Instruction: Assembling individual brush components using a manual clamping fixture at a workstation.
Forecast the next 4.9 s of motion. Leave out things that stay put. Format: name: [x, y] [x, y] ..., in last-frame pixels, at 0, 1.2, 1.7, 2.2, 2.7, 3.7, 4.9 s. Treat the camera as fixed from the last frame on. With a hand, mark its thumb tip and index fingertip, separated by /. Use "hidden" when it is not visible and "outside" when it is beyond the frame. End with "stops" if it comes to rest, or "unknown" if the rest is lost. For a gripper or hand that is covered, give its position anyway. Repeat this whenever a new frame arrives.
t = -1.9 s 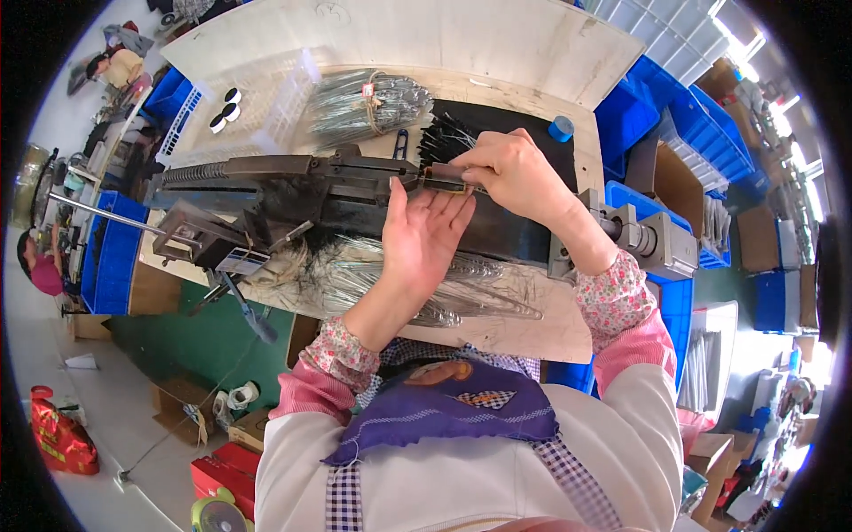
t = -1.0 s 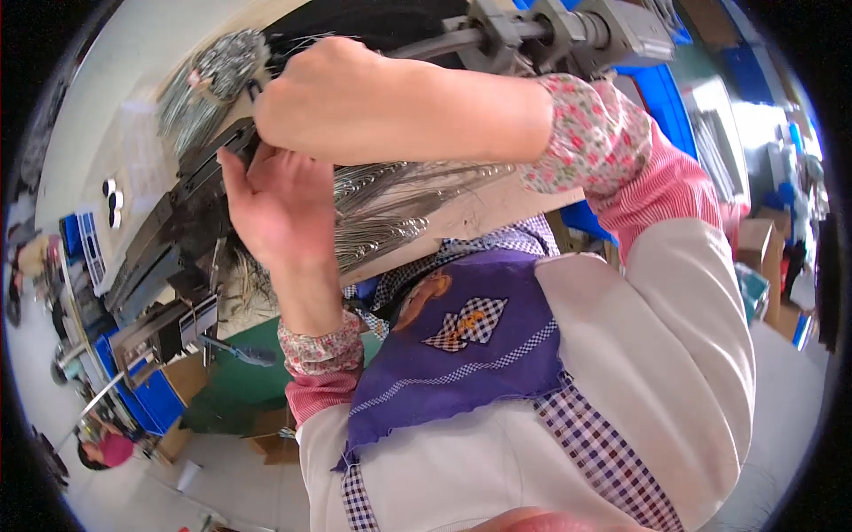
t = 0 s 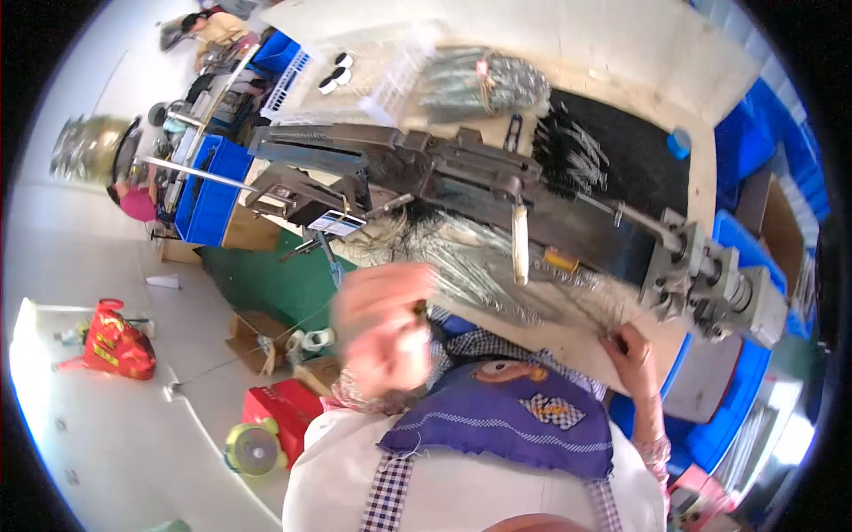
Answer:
flat grey metal plate: hidden hidden [609, 212] [593, 218] [619, 212] [596, 188] [560, 180]
white-wrapped clamp lever: [520, 243] [520, 243] [540, 231] [435, 205] [439, 200] hidden [522, 223]
wire brush stem with black bristles: [556, 194] hidden [573, 183] [571, 177] hidden hidden hidden
wire brush stem: hidden hidden hidden hidden [609, 237] [573, 177] [536, 175]
left hand: [399, 336]/[398, 309] [554, 329]/[561, 256] [553, 249]/[563, 276] [376, 252]/[399, 258] [600, 250]/[580, 253] [549, 182]/[554, 174] [540, 247]/[526, 227]
right hand: [604, 344]/[615, 338] [639, 293]/[640, 281] [624, 216]/[611, 193] [612, 216]/[603, 200] [617, 239]/[623, 213] [600, 194]/[595, 188] [561, 180]/[549, 170]

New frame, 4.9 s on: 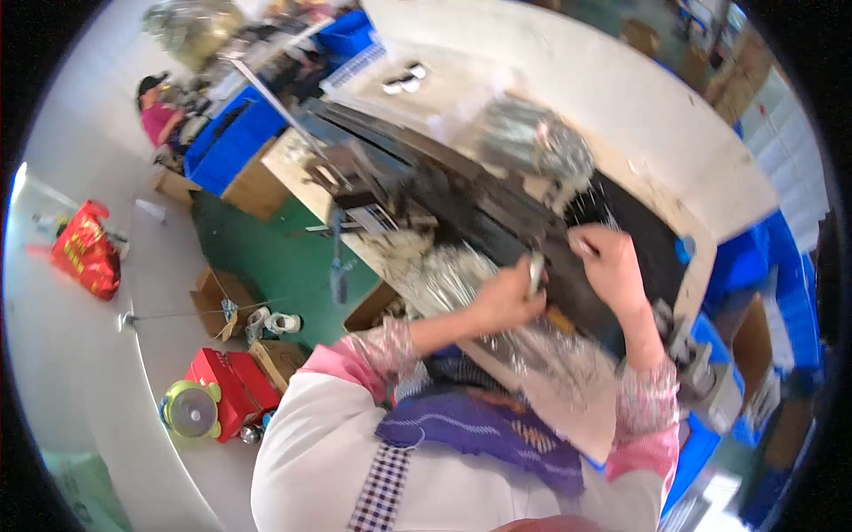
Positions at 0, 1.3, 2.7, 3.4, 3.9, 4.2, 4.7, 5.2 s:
small yellow bristle holder: [559, 321] hidden [578, 245] [579, 251] [587, 239] [579, 244] [582, 253] [567, 319]
flat grey metal plate: [584, 246] hidden hidden [585, 241] [576, 250] [585, 310] [588, 371] [587, 413]
wire brush stem: [567, 235] [596, 256] [605, 266] stops
left hand: [546, 297]/[538, 276] [609, 280]/[602, 302] [557, 221]/[603, 259] [540, 224]/[589, 250] [540, 219]/[591, 248] [530, 215]/[584, 243] [566, 236]/[584, 250] [444, 290]/[452, 252]
right hand: [585, 246]/[578, 235] [580, 317]/[587, 311] [611, 245]/[608, 219] [601, 253]/[597, 242] [596, 268]/[590, 255] [598, 274]/[605, 247] [584, 333]/[595, 314] [580, 413]/[589, 410]

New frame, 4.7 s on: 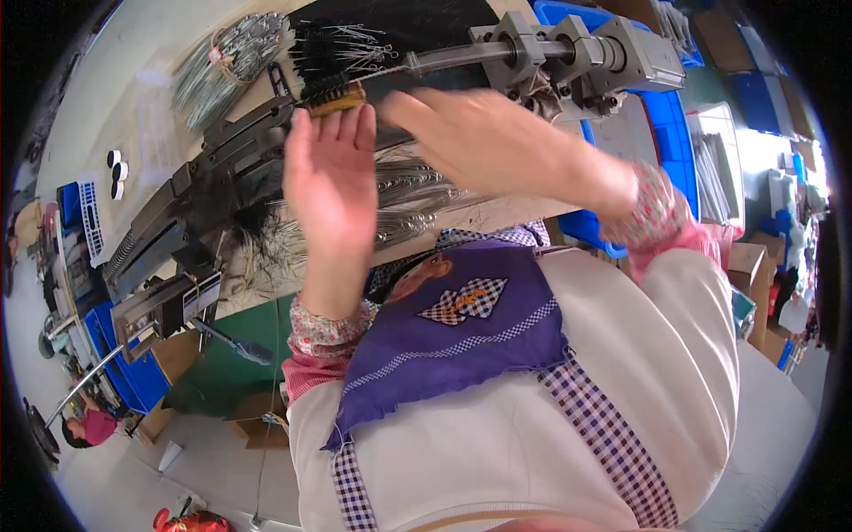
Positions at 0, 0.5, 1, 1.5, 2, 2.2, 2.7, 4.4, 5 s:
small yellow bristle holder: [334, 98] [411, 147] [411, 147] [411, 147] [411, 147] [411, 147] [411, 147] hidden [458, 195]
flat grey metal plate: [487, 160] [536, 183] [603, 136] [439, 72] [396, 110] [336, 32] [313, 95] [395, 122] [458, 184]
white-wrapped clamp lever: [329, 173] [329, 173] [329, 173] [329, 173] [233, 219] [298, 182] stops
blue cutter lever: [248, 351] [248, 351] [204, 332] [249, 350] stops
wire brush stem: [359, 78] [359, 78] [359, 78] [359, 78] [349, 95] [317, 38] hidden hidden hidden
wire brush stem: hidden hidden hidden hidden hidden [403, 185] hidden [357, 87] [360, 83]
left hand: [295, 114]/[327, 96] [294, 272]/[253, 252] [251, 312]/[213, 324] [341, 205]/[359, 199] [203, 295]/[209, 284] [389, 198]/[397, 200] [300, 103]/[293, 92] [223, 259]/[235, 245] [346, 92]/[364, 98]
right hand: [430, 149]/[415, 124] [529, 190]/[533, 178] [571, 132]/[576, 128] [443, 77]/[420, 63] [420, 89]/[402, 83] [366, 32]/[364, 27] [342, 91]/[346, 83] [410, 114]/[390, 101] [458, 177]/[462, 159]

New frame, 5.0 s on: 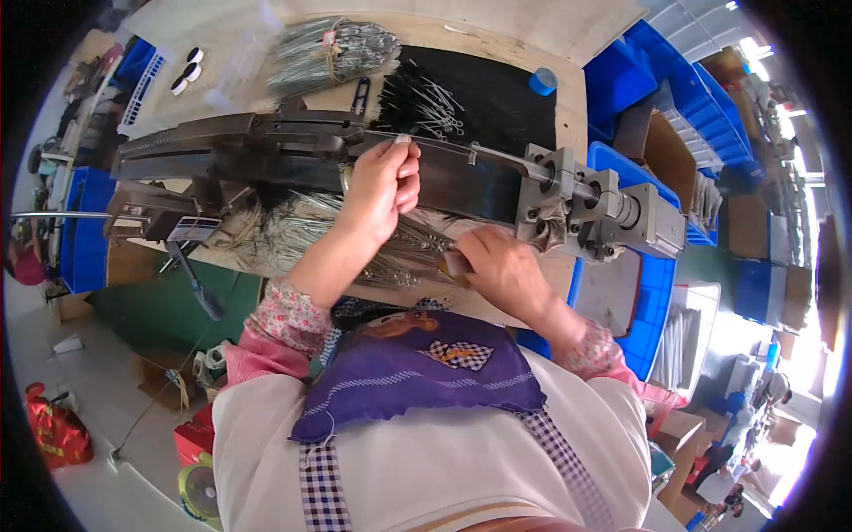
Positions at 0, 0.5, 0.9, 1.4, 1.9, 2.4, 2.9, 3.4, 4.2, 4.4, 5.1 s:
small yellow bristle holder: [451, 270] [404, 136] [412, 136] [402, 140] [400, 135] [402, 132] [398, 136] [417, 156] [444, 185] stops
flat grey metal plate: [457, 261] [434, 120] [436, 107] [410, 130] [403, 124] [400, 119] [418, 99] hidden hidden hidden [500, 147]
blue cutter lever: [206, 301] [206, 301] [206, 301] [206, 301] [206, 301] [206, 301] [206, 301] [206, 301] [187, 307] [189, 309] [193, 313]
wire brush stem: [426, 140] [426, 139] [440, 150] stops
left hand: [413, 142]/[424, 154] [407, 145]/[422, 161] [379, 124]/[445, 132] [340, 141]/[407, 134] [342, 128]/[405, 127] [344, 123]/[410, 123] [330, 138]/[385, 142] [338, 132]/[385, 139] [200, 302]/[159, 293] [194, 303]/[155, 304] [356, 221]/[368, 222]
right hand: [459, 256]/[469, 243] [425, 131]/[409, 117] [426, 122]/[414, 106] [434, 126]/[421, 120] [428, 132]/[415, 124] [423, 126]/[413, 117] [436, 118]/[434, 95] [415, 177]/[415, 147] [490, 287]/[489, 269] [509, 269]/[513, 246] [511, 162]/[492, 130]

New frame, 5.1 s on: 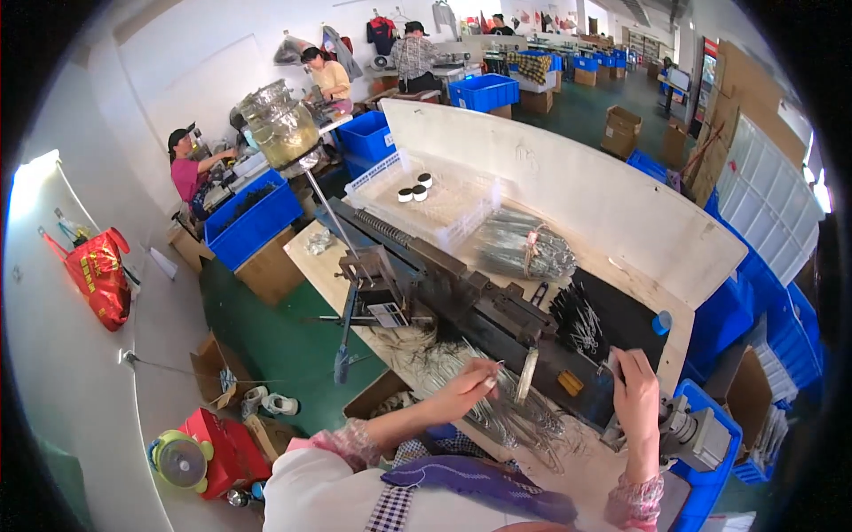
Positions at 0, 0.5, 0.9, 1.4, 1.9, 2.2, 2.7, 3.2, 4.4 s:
small yellow bristle holder: [570, 383] [570, 383] [570, 383] [570, 383] [570, 383] [570, 383] [567, 383] [567, 413] [562, 335]
flat grey metal plate: [615, 366] [564, 370] [571, 357] [580, 341] [560, 330] hidden hidden hidden [583, 329]
white-wrapped clamp lever: [526, 375] [475, 322] [469, 334] [477, 331] [486, 328] [508, 355] [516, 371] stops
blue cutter lever: [341, 362] [341, 362] [341, 362] [341, 362] [341, 362] [341, 362] [339, 339] [356, 368] [356, 368]
wire brush stem: [583, 356] [566, 337] [583, 307] hidden hidden hidden hidden hidden hidden
wire brush stem: hidden hidden hidden [575, 338] [556, 329] [546, 315] [569, 350] [569, 350] [555, 333]
left hand: [504, 382]/[508, 387] [447, 318]/[461, 320] [557, 414]/[551, 422] [553, 329]/[557, 330] [486, 305]/[505, 327] [529, 372]/[526, 364] [353, 354]/[332, 337] [422, 322]/[435, 334] [560, 342]/[564, 357]
right hand: [618, 377]/[614, 353] [581, 378]/[581, 369] [594, 323]/[600, 318] [576, 346]/[579, 333] [548, 333]/[551, 321] [546, 325]/[548, 318] [576, 387]/[582, 372] [573, 413]/[580, 410] [575, 341]/[570, 333]

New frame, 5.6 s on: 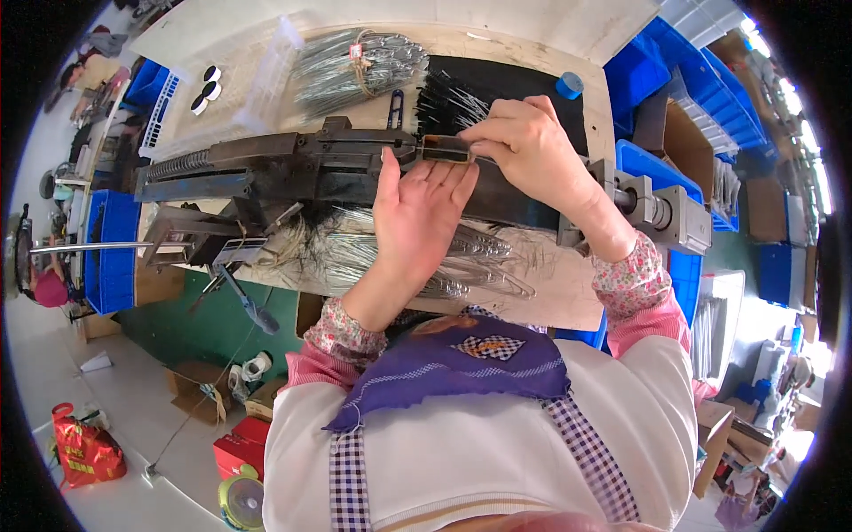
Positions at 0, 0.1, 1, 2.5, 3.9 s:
small yellow bristle holder: [445, 150] [447, 150] [445, 162] [458, 199] [458, 199]
white-wrapped clamp lever: [412, 223] [412, 223] [412, 223] [412, 223] [411, 183]
wire brush stem: hidden hidden [479, 167] [479, 167] [455, 144]
left hand: [383, 149]/[453, 144] [381, 148]/[452, 142] [407, 154]/[446, 161] [412, 250]/[419, 222] [423, 209]/[435, 232]
right hand: [480, 145]/[471, 139] [481, 144]/[474, 137] [506, 209]/[506, 185] [529, 294]/[534, 286] [500, 174]/[494, 161]

